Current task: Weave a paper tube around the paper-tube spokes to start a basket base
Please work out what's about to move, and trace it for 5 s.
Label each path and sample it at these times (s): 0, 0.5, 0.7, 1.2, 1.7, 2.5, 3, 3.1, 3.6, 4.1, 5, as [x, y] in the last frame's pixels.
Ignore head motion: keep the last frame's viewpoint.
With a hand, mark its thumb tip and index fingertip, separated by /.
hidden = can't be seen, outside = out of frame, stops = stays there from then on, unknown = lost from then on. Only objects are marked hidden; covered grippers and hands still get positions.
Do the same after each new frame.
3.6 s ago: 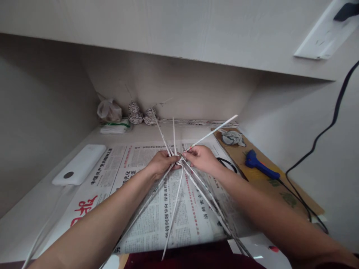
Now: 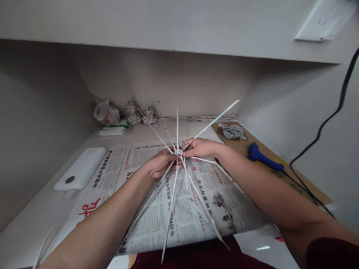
woven paper-tube basket base with spokes: [179, 152] [177, 151] [174, 149] [176, 147] [175, 144] [175, 143] [174, 143] [175, 144] [172, 145] [178, 146] [176, 146]
left hand: [184, 157]/[185, 151] [184, 157]/[182, 148] [184, 158]/[182, 151] [191, 160]/[189, 154] [201, 168]/[185, 151] [184, 153]/[179, 148] [178, 149]/[180, 148] [179, 150]/[180, 148] [180, 149]/[180, 145] [179, 147]/[179, 147] [178, 145]/[176, 146]
right hand: [182, 158]/[184, 154] [183, 154]/[181, 152] [181, 151]/[180, 149] [180, 150]/[182, 148] [178, 147]/[181, 145] [176, 145]/[180, 144] [178, 146]/[180, 142] [178, 148]/[179, 141] [172, 147]/[176, 143] [179, 151]/[182, 145] [176, 149]/[179, 148]

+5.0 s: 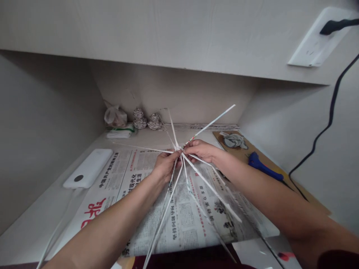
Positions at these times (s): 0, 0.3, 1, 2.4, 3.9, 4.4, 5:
woven paper-tube basket base with spokes: [181, 151] [178, 150] hidden [179, 153] [174, 151] stops
left hand: [183, 150]/[180, 152] [182, 149]/[178, 150] [184, 151]/[186, 150] [184, 151]/[178, 148] [175, 151]/[173, 147] stops

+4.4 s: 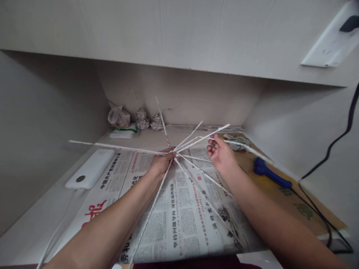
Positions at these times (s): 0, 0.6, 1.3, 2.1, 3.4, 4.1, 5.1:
right hand: [214, 134]/[213, 137] [182, 156]/[180, 155] [181, 161]/[179, 160] [183, 151]/[182, 153] [186, 166]/[179, 159] [178, 172]/[173, 159] [176, 149]/[177, 151]

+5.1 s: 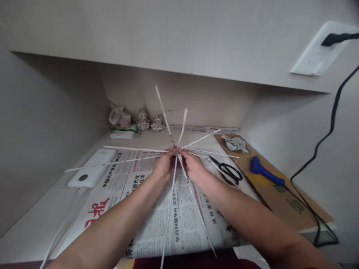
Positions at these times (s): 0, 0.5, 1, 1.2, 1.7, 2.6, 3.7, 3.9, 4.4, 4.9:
woven paper-tube basket base with spokes: [177, 150] [197, 146] [192, 150] [189, 157] [184, 163] [184, 164] [184, 166] stops
left hand: [178, 151]/[177, 148] [181, 150]/[181, 148] [181, 149]/[184, 152] [185, 153]/[185, 154] [186, 157]/[182, 160] [188, 158]/[184, 161] [189, 162]/[185, 163] [188, 160]/[183, 160] [188, 163]/[183, 161] [189, 164]/[183, 161]
right hand: [177, 148]/[178, 150] [196, 144]/[198, 147] unknown

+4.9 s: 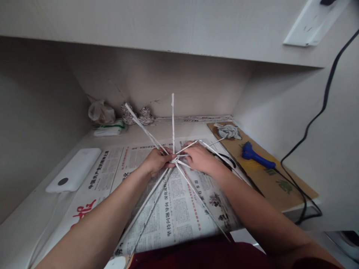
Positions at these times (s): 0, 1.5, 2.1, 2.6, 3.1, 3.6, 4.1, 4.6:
right hand: [187, 156]/[182, 156] [184, 157]/[183, 156] [185, 149]/[185, 151] [205, 137]/[204, 133] [215, 135]/[220, 136] [215, 134]/[218, 125] [201, 140]/[201, 131] [181, 158]/[178, 159]

